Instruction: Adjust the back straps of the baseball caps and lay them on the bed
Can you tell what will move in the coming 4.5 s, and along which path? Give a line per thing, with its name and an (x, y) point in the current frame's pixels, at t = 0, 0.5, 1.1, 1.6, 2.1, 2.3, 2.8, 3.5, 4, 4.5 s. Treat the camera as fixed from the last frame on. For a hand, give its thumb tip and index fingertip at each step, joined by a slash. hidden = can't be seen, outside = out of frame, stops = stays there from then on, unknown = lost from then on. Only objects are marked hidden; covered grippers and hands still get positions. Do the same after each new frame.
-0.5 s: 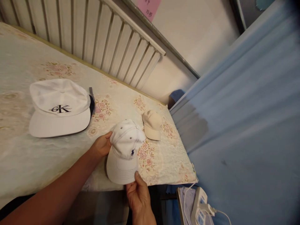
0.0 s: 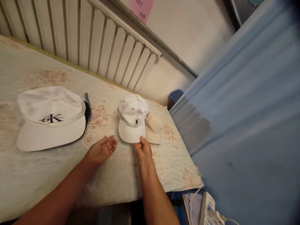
white cap with small dark pony logo: (133, 118) (132, 120) (133, 122) stops
white cap with black CK logo: (52, 117) (52, 117) (52, 117) (52, 117) (52, 117) (52, 117) (52, 117) (51, 117) (51, 111) (57, 107)
left hand: (108, 138)/(113, 137) (110, 141)/(113, 138) (111, 141)/(113, 139) (112, 142)/(113, 139) (105, 142)/(106, 140) (100, 142)/(101, 140) (86, 142)/(84, 142) (55, 142)/(57, 143) (56, 132)/(58, 130) (67, 133)/(68, 134)
right hand: (139, 136)/(141, 133) (138, 133)/(140, 131) (140, 137)/(140, 136) (138, 140)/(138, 139) (135, 144)/(135, 145) (130, 150)/(130, 149) (121, 153)/(118, 151) stops

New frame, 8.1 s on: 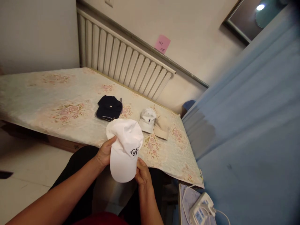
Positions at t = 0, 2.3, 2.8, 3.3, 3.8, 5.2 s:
white cap with black CK logo: (126, 148) (132, 159) (135, 160) (133, 163) (137, 154) (128, 145)
right hand: (136, 160)/(135, 157) (142, 163)/(141, 157) (148, 165)/(147, 158) (145, 165)/(141, 162) (151, 145)/(150, 145) (131, 163)/(129, 157)

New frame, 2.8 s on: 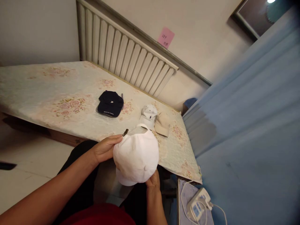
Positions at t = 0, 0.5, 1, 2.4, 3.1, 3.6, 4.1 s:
white cap with black CK logo: (136, 156) (134, 158) (138, 150) (129, 141) stops
left hand: (125, 138)/(127, 138) (127, 135)/(130, 135) (131, 135)/(130, 137) (126, 139)/(125, 143) (126, 141)/(123, 142) (126, 142)/(124, 143) (125, 143)/(124, 144)
right hand: (149, 161)/(148, 154) (146, 161)/(142, 157) (152, 142)/(151, 141) (133, 158)/(130, 152) (141, 144)/(141, 145) (137, 140)/(136, 144) (133, 142)/(134, 147)

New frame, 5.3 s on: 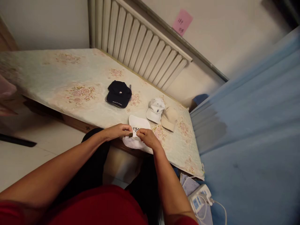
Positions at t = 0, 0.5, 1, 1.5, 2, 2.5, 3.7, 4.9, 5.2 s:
left hand: (133, 135)/(131, 136) (133, 135)/(131, 135) (132, 135)/(131, 135) (132, 134)/(131, 134) (132, 131)/(132, 131) (133, 127)/(132, 130) (133, 137)/(129, 139) (134, 135)/(129, 134) (130, 133)/(128, 134)
right hand: (138, 134)/(139, 138) (137, 135)/(135, 138) (135, 136)/(132, 133) (149, 139)/(147, 134) (152, 138)/(150, 137) (151, 138)/(150, 136) (151, 140)/(149, 138) stops

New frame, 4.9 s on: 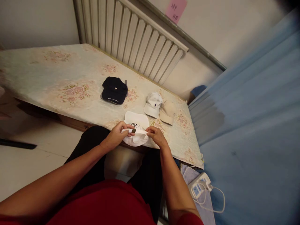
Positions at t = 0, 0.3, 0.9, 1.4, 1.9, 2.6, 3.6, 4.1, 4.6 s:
white cap with black CK logo: (136, 129) (135, 129) (135, 129) (136, 129) (135, 129) (136, 129) (135, 143) (141, 141) (140, 141)
left hand: (130, 130)/(126, 129) (127, 129)/(125, 129) (125, 128)/(123, 128) (126, 129)/(124, 129) (126, 129)/(124, 130) (133, 133)/(131, 136) (130, 123)/(131, 123) (126, 129)/(136, 127) (140, 120)/(144, 115)
right hand: (148, 134)/(146, 133) (148, 134)/(146, 133) (148, 135)/(146, 133) (131, 132)/(131, 133) (131, 132)/(130, 134) (137, 135)/(137, 138) (156, 129)/(157, 130) (161, 122)/(161, 123) (145, 138)/(139, 135)

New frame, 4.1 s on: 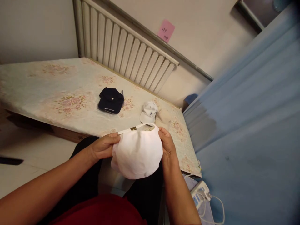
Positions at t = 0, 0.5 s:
left hand: (123, 139)/(132, 137) (136, 130)/(140, 125)
right hand: (156, 131)/(156, 132) (141, 147)/(135, 145)

